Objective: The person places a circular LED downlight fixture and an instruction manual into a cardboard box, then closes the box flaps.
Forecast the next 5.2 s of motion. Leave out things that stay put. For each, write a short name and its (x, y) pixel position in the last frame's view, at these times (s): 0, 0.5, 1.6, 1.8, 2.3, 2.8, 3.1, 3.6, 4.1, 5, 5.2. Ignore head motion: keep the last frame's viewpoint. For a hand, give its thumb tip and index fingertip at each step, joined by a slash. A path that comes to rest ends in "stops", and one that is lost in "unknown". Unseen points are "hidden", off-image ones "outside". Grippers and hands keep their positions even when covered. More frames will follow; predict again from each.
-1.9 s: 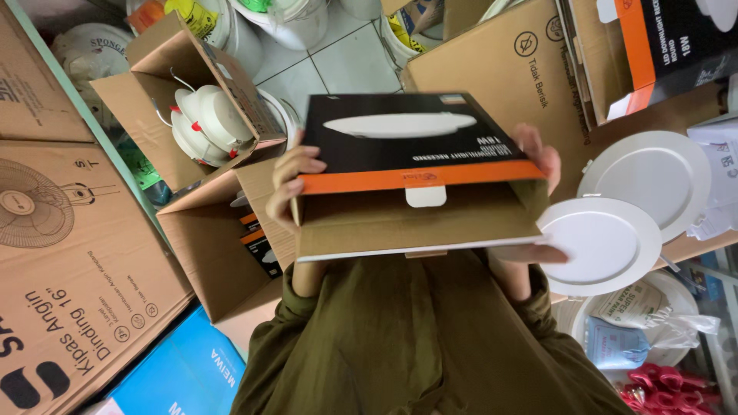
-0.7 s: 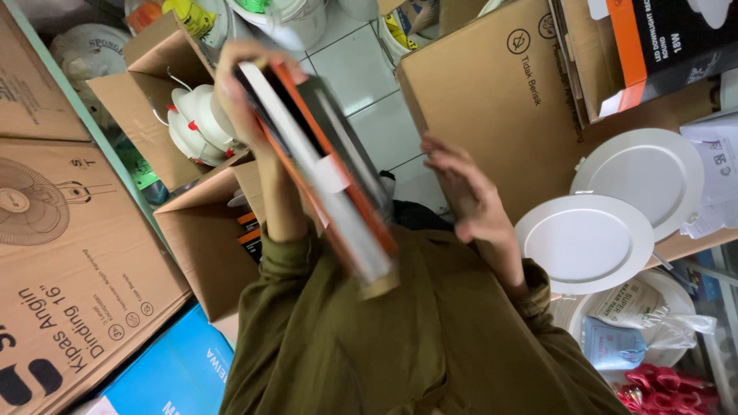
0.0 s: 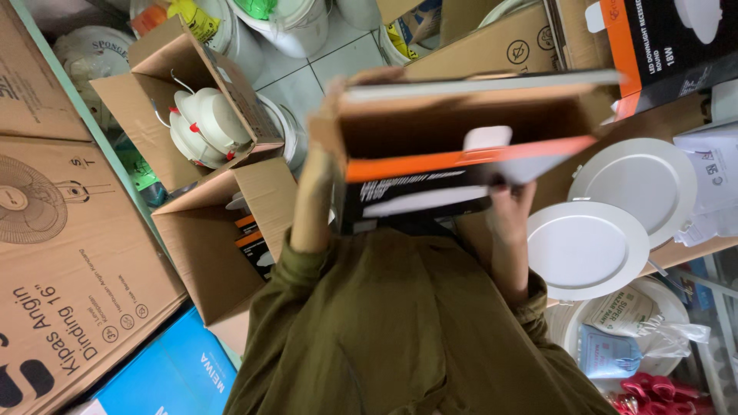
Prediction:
black and orange downlight box: (461, 150) (446, 205) (404, 157) (410, 164) (407, 189) (384, 176) (364, 161) (343, 167) (350, 173) (357, 166) (359, 179)
round white LED downlight: (582, 250) (582, 250) (620, 237) (652, 216) (620, 130) (518, 146) (478, 164) (530, 107) (415, 174) (358, 176) (351, 190)
left hand: (332, 88)/(367, 77) (375, 222)/(354, 169) (364, 172)/(336, 137) (368, 184)/(347, 142) (375, 206)/(360, 161) (348, 199)/(325, 156) (321, 201)/(289, 174) (303, 207)/(271, 188) (325, 213)/(287, 179) (297, 221)/(259, 187) (296, 238)/(260, 189)
right hand: (494, 185)/(508, 167) (482, 230)/(488, 199) (665, 248)/(683, 226) (725, 247)/outside (618, 210)/(668, 195) (614, 173)/(675, 146) (572, 159)/(619, 116) (686, 116)/(706, 72) (476, 177)/(509, 145) (478, 183)/(476, 134) (477, 175)/(473, 147)

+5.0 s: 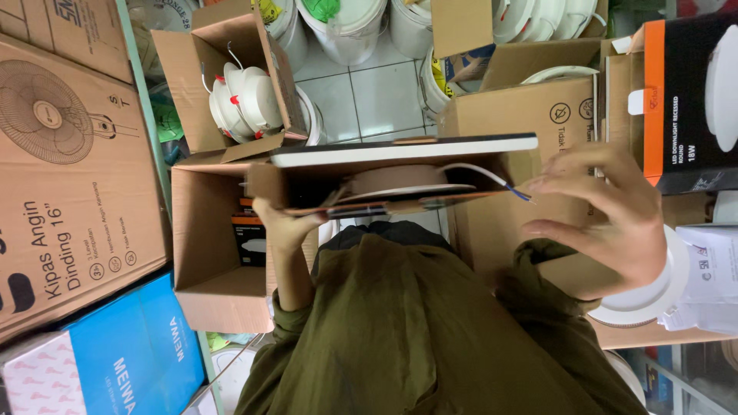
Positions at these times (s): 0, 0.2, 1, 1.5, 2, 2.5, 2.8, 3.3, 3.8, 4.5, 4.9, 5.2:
black and orange downlight box: (398, 179) (399, 191) (427, 196) (427, 202) (419, 210) (464, 257) (494, 294) (532, 322) (541, 309) (420, 221) (395, 209) (408, 196)
round white LED downlight: (400, 188) (393, 199) (409, 213) (421, 223) (407, 231) (457, 274) (480, 293) (522, 322) (529, 307) (422, 227) (391, 216) (399, 202)
folded white instruction manual: (708, 263) (708, 263) (708, 263) (708, 263) (708, 263) (708, 263) (708, 263) (708, 263) outside (508, 240) (473, 200) (524, 195)
left hand: (330, 214)/(300, 174) (327, 230)/(303, 175) (339, 208)/(333, 190) (339, 217)/(332, 196) (343, 211)/(335, 196) (374, 237)/(372, 220) (421, 292)/(406, 245) (464, 318)/(452, 284) (471, 300)/(460, 269) (389, 239)/(380, 204) (374, 237)/(359, 189) (373, 223)/(350, 177)
right hand: (522, 224)/(537, 179) (522, 216)/(528, 190) (453, 211)/(464, 190) (467, 214)/(471, 194) (455, 226)/(465, 214) (486, 294)/(500, 273) (593, 371)/(601, 370) outside outside (549, 278)/(581, 295) (493, 214)/(551, 158) (541, 185)/(578, 158)

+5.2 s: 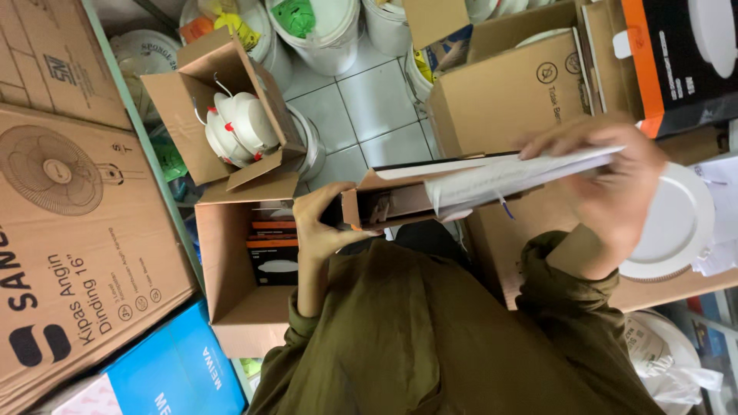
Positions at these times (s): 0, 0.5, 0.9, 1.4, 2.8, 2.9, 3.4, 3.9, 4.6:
black and orange downlight box: (409, 196) (413, 190) (407, 202) (407, 201) (414, 178) (413, 175) (410, 165) (415, 165) (429, 174)
round white LED downlight: (401, 203) hidden hidden hidden hidden hidden hidden hidden (412, 182)
folded white instruction manual: (519, 176) (540, 205) (538, 218) (537, 225) (533, 206) (526, 195) (477, 201) (436, 203) (420, 195)
left hand: (380, 228)/(351, 187) (339, 208)/(331, 191) (341, 238)/(324, 213) (337, 253)/(317, 217) (345, 209)/(330, 192) (344, 207)/(329, 189) (357, 200)/(336, 180) (361, 196)/(341, 175) (387, 215)/(356, 175)
right hand: (533, 164)/(561, 133) (564, 183)/(581, 167) (556, 198)/(569, 182) (550, 219)/(560, 193) (534, 188)/(535, 168) (525, 183)/(536, 159) (508, 186)/(496, 171) (483, 186)/(458, 166) (449, 185)/(447, 179)

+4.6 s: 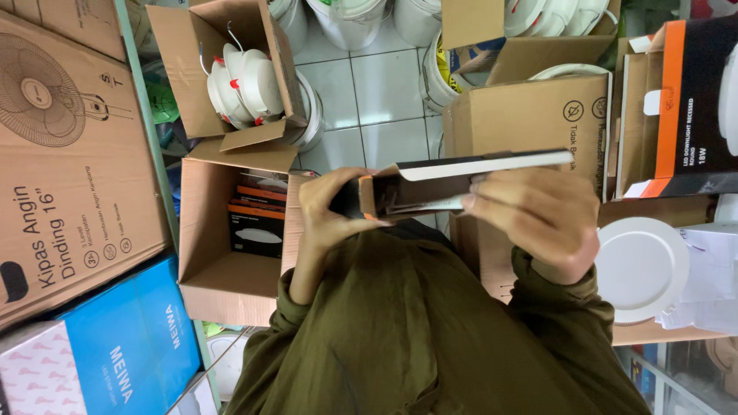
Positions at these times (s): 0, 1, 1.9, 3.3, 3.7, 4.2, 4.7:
black and orange downlight box: (444, 188) (444, 195) (412, 209) (421, 205) (409, 207) (420, 209) (430, 202)
round white LED downlight: (424, 193) hidden (412, 223) (415, 207) (415, 208) (424, 223) (430, 209)
folded white instruction manual: (429, 206) hidden (406, 241) (422, 222) (421, 223) (433, 235) (439, 218)
left hand: (392, 220)/(369, 173) (341, 199)/(343, 182) (302, 221)/(305, 208) (346, 244)/(317, 188) (346, 235)/(319, 199) (375, 237)/(353, 222) (388, 236)/(342, 230)
right hand: (468, 209)/(469, 204) (482, 230)/(471, 213) (573, 185)/(503, 145) (459, 227)/(511, 197) (492, 210)/(497, 211) (468, 215)/(471, 202) (493, 189)/(488, 181)

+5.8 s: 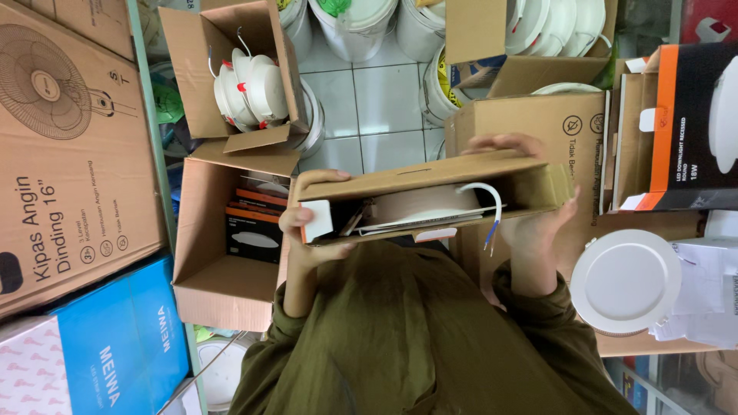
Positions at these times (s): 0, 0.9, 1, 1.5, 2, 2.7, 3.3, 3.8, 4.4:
black and orange downlight box: (432, 202) (412, 186) (412, 189) (417, 189) (406, 186) (413, 187) (409, 212) (407, 222) (400, 222)
folded white instruction manual: (421, 224) (418, 208) (426, 210) (437, 213) (420, 217) hidden hidden hidden hidden
left hand: (360, 243)/(312, 208) (392, 244)/(359, 230) (390, 242)/(366, 235) (388, 250)/(365, 246) (373, 254)/(334, 233) (353, 225)/(311, 161) (344, 193)/(338, 156) (352, 208)/(355, 199) (367, 199)/(353, 201)
right hand: (579, 183)/(501, 146) (457, 175)/(478, 142) (462, 174)/(482, 144) (485, 168)/(492, 148) (503, 157)/(499, 104) (491, 173)/(500, 158) (471, 170)/(486, 164) (460, 192)/(458, 187) (439, 194)/(434, 178)

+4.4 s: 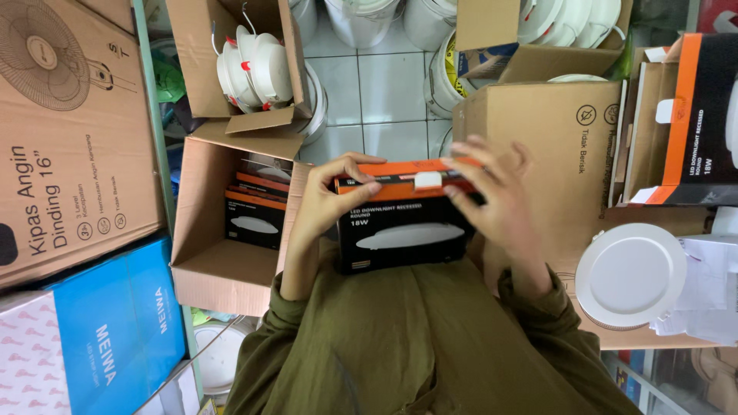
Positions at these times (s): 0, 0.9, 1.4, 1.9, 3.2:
black and orange downlight box: (409, 213) (410, 211) (412, 212) (405, 212) (228, 186)
left hand: (376, 188)/(362, 189) (384, 190)/(374, 183) (398, 212)/(389, 201) (391, 223)/(377, 214) (261, 212)/(244, 197)
right hand: (450, 186)/(446, 169) (436, 183)/(438, 172) (432, 210)/(450, 169) (425, 228)/(442, 186) (261, 195)/(273, 171)

